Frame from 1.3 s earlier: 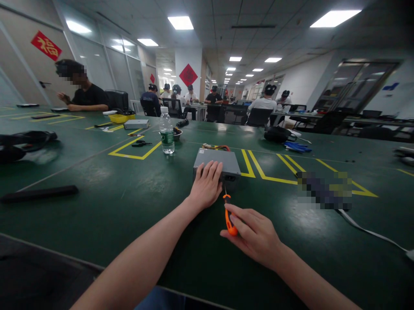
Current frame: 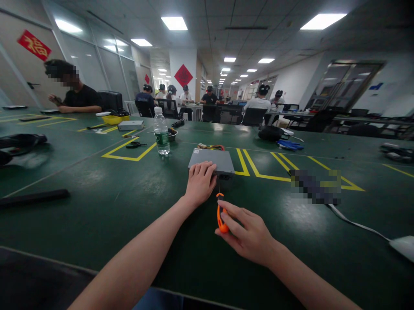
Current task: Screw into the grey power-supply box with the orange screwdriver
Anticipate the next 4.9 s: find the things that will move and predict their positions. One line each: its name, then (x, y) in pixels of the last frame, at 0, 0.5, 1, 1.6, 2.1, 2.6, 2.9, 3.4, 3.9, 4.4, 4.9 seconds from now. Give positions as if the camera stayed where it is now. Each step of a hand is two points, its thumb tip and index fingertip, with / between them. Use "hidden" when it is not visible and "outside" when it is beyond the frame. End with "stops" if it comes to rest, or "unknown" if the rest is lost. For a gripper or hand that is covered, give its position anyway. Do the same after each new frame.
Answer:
orange screwdriver: (221, 210) (221, 212) (221, 212) (220, 211) (219, 212) (221, 211) (224, 211) (231, 212) (240, 209) stops
right hand: (221, 231)/(218, 218) (220, 235)/(218, 221) (221, 234)/(220, 222) (219, 236)/(214, 218) (218, 236)/(212, 218) (224, 228)/(213, 214) (221, 223)/(221, 214) (233, 219)/(225, 213) (240, 216)/(233, 209) (237, 218)/(235, 212) (239, 223)/(234, 211)

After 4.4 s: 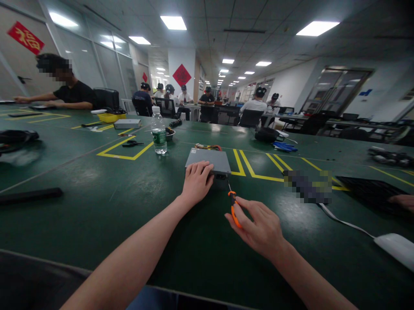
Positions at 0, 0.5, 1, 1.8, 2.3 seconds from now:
right hand: (232, 216)/(230, 211) (234, 221)/(229, 210) (233, 225)/(226, 209) (226, 227)/(227, 211) (231, 219)/(229, 208)

